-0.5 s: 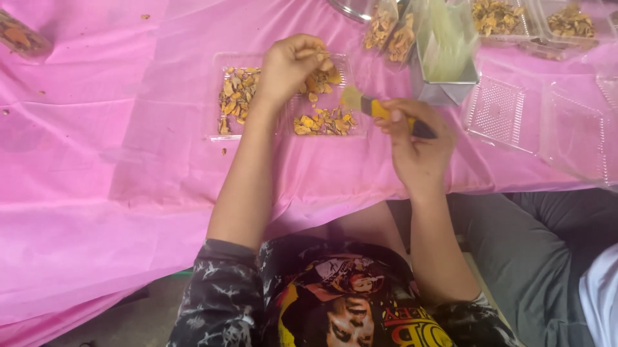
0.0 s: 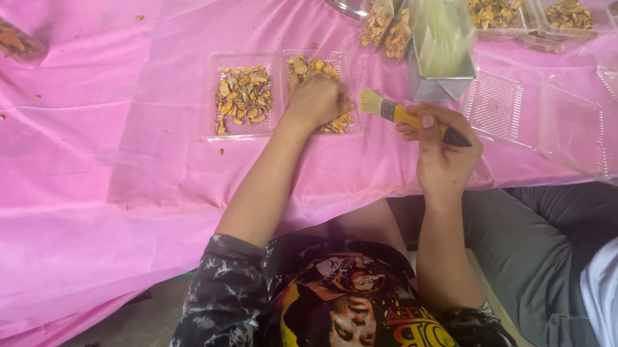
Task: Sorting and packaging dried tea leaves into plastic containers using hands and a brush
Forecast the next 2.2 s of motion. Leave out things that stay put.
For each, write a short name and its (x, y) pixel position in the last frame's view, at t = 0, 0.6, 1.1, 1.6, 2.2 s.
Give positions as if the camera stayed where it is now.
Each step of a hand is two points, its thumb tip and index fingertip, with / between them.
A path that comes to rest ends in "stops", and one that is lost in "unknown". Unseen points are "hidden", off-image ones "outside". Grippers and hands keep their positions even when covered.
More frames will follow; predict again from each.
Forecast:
yellow-handled brush: (409, 117) (385, 112) (402, 112) (409, 118) (416, 121)
left hand: (348, 107)/(343, 102) (337, 71)/(347, 70) (298, 81)/(313, 81) (342, 104)/(345, 98) (339, 120)/(340, 112)
right hand: (430, 115)/(420, 114) (394, 110)/(385, 106) (420, 117)/(410, 107) (431, 121)/(422, 119) (440, 122)/(430, 121)

